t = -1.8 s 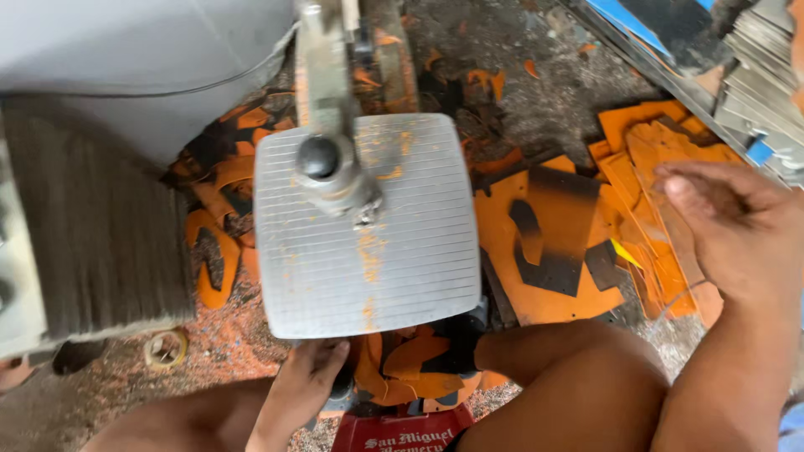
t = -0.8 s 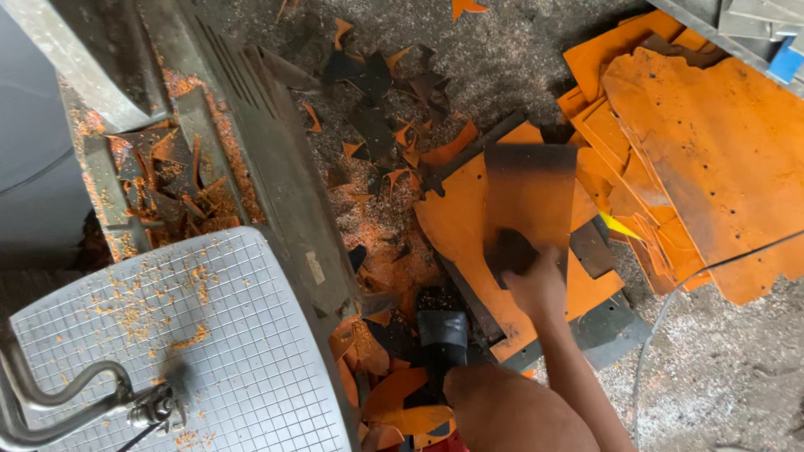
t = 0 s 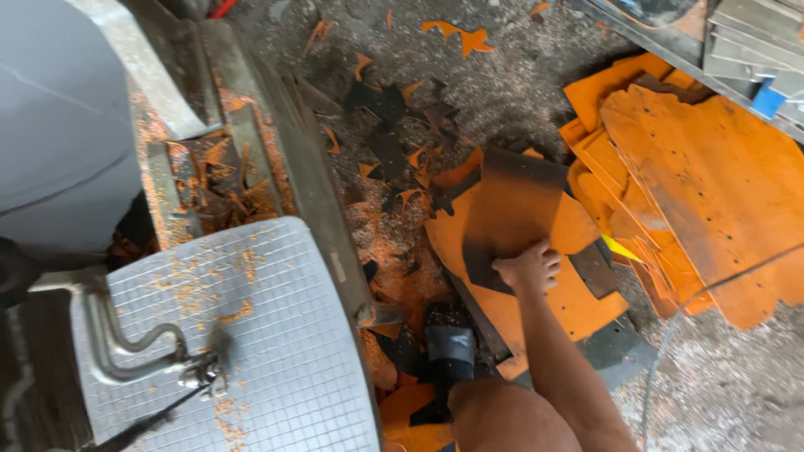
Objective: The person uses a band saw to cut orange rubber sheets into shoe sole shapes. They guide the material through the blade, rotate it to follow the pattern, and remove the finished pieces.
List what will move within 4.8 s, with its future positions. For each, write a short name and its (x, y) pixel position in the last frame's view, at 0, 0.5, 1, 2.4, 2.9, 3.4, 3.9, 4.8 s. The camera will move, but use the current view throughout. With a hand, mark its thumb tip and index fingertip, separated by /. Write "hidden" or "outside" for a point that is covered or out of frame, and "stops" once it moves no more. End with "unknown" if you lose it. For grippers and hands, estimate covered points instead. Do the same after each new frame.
orange rubber sheet with dark ends: (513, 220) (472, 242) (474, 240) (462, 389) (419, 396) (405, 398) outside (213, 366)
left hand: (440, 420)/(426, 394) (447, 360)/(433, 338) (460, 291)/(458, 283) outside outside outside outside outside
right hand: (485, 254)/(555, 231) (459, 285)/(477, 212) (450, 274)/(485, 248) (597, 347)/(599, 346) (553, 371)/(553, 366) (527, 373)/(532, 370) (378, 425)/(386, 401) (366, 446)/(322, 412)

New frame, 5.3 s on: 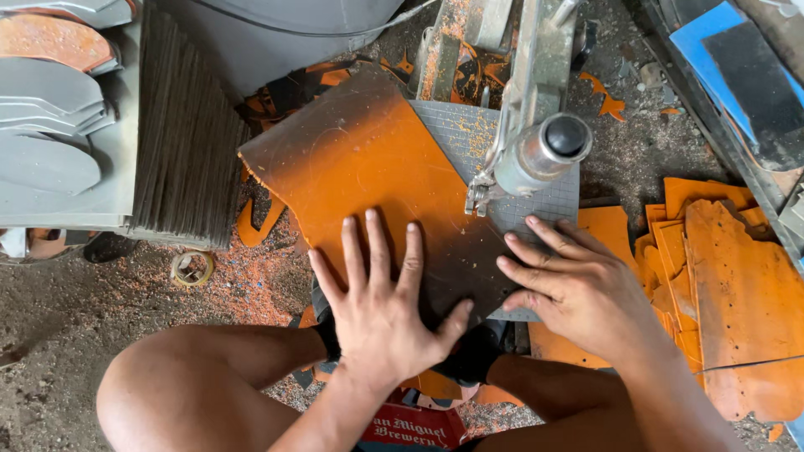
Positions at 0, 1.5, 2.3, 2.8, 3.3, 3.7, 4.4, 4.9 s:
orange rubber sheet with dark ends: (374, 195) (438, 118) (433, 119) (430, 117) (428, 111) (429, 103) (417, 89) (417, 99)
left hand: (469, 303)/(410, 224) (429, 276)/(441, 171) (439, 271)/(436, 167) (443, 266)/(434, 161) (446, 256)/(435, 153) (446, 248)/(437, 145) (456, 226)/(439, 127) (434, 251)/(437, 175)
right hand: (513, 303)/(504, 267) (444, 285)/(504, 247) (456, 274)/(514, 248) (461, 264)/(519, 245) (462, 254)/(521, 238) (463, 249)/(522, 235) (471, 230)/(515, 206) (464, 250)/(512, 218)

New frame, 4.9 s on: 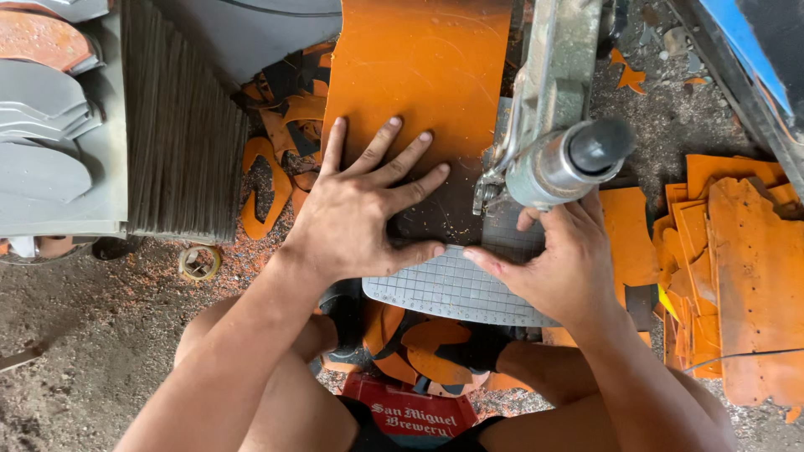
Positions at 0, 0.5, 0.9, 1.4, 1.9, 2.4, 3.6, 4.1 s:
orange rubber sheet with dark ends: (418, 90) (421, 91) (425, 87) (423, 85) (416, 83) (404, 87) (333, 148) (332, 143)
left hand: (441, 255)/(442, 172) (416, 246)/(444, 191) (418, 237)/(447, 180) (420, 235)/(448, 179) (424, 235)/(446, 178) (425, 234)/(441, 176) (476, 271)/(454, 207) (453, 267)/(459, 200)
right hand: (472, 252)/(525, 219) (471, 255)/(523, 221) (470, 245)/(522, 217) (471, 242)/(526, 216) (471, 240)/(525, 218) (476, 236)/(526, 213) (505, 240)/(525, 221) (509, 243)/(511, 226)

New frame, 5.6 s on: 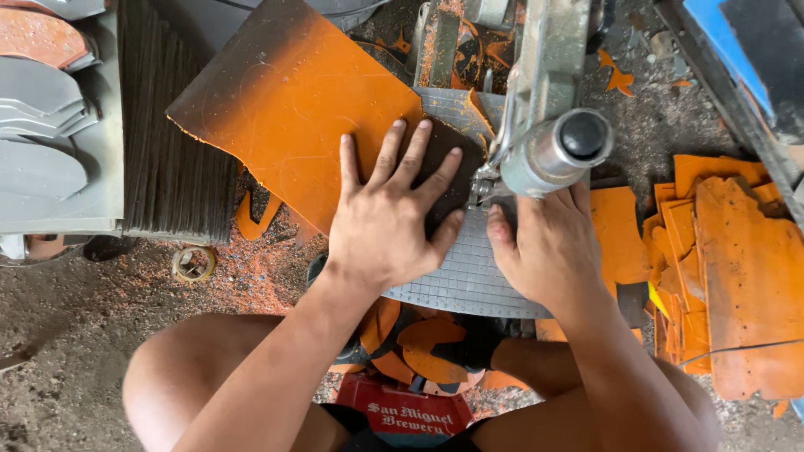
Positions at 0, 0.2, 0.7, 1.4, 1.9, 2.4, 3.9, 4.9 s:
orange rubber sheet with dark ends: (320, 123) (315, 200) (407, 350) (443, 360) (441, 351) (437, 338) (434, 308) (428, 305)
left hand: (457, 217)/(455, 149) (457, 246)/(432, 172) (443, 316)/(417, 241) (377, 356)/(342, 311) (358, 341)/(347, 351) (355, 330)/(343, 344) (346, 284)/(337, 311) (393, 401)/(410, 363)
right hand: (499, 212)/(515, 169) (509, 213)/(535, 165) (467, 307)/(489, 258) (479, 289)/(497, 238) (482, 275)/(497, 226) (490, 262)/(503, 224) (507, 224)/(511, 209) (517, 225)/(516, 199)

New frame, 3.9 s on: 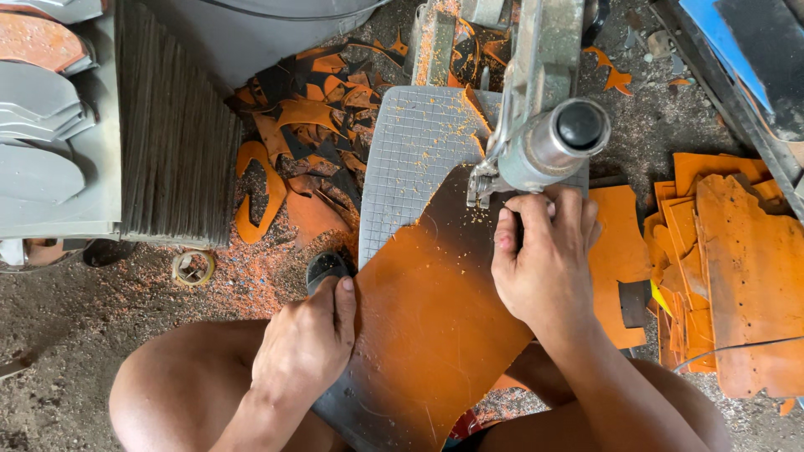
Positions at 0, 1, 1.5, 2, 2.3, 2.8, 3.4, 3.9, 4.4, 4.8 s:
orange rubber sheet with dark ends: (433, 308) (427, 304) (441, 288) (478, 286) (481, 286) (490, 277) (493, 258) (497, 245) (501, 236) (507, 224)
left hand: (345, 284)/(336, 311) (394, 402)/(410, 363) (416, 391)/(432, 347) (481, 405)/(486, 357) (438, 394)/(454, 346) (466, 382)/(475, 331) (469, 364)/(475, 309) (470, 347)/(478, 293) (487, 335)/(487, 279) (498, 324)/(496, 269)
right hand: (506, 222)/(510, 207) (516, 223)/(515, 196) (526, 207)/(522, 185) (493, 336)/(511, 283) (505, 319)/(503, 272) (524, 296)/(513, 254) (527, 275)/(514, 238) (531, 258)/(515, 221) (539, 229)/(517, 198) (551, 209)/(542, 180)

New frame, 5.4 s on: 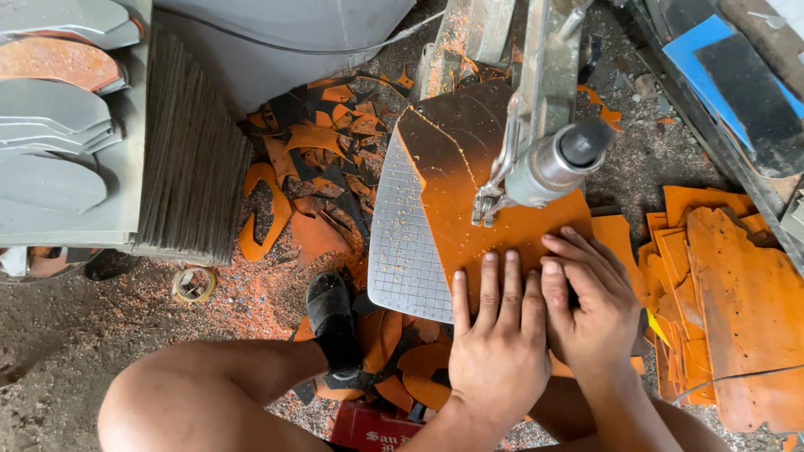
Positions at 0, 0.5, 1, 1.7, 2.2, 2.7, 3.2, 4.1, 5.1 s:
orange rubber sheet with dark ends: (513, 220) (503, 212) (502, 194) (490, 173) (477, 162) (464, 167) (453, 168) (439, 167) (440, 137)
left hand: (536, 322)/(528, 269) (558, 312)/(545, 269) (426, 274)/(429, 224) (442, 272)/(429, 218) (443, 272)/(431, 225) (423, 266)/(429, 227) (428, 272)/(419, 202) (442, 263)/(417, 208) (451, 222)/(423, 174)
right hand: (550, 260)/(550, 253) (568, 228)/(572, 230) (470, 289)/(529, 220) (484, 273)/(519, 195) (497, 266)/(524, 191) (512, 254)/(526, 199) (532, 223)/(530, 203) (554, 185)/(558, 164) (554, 170)/(545, 148)

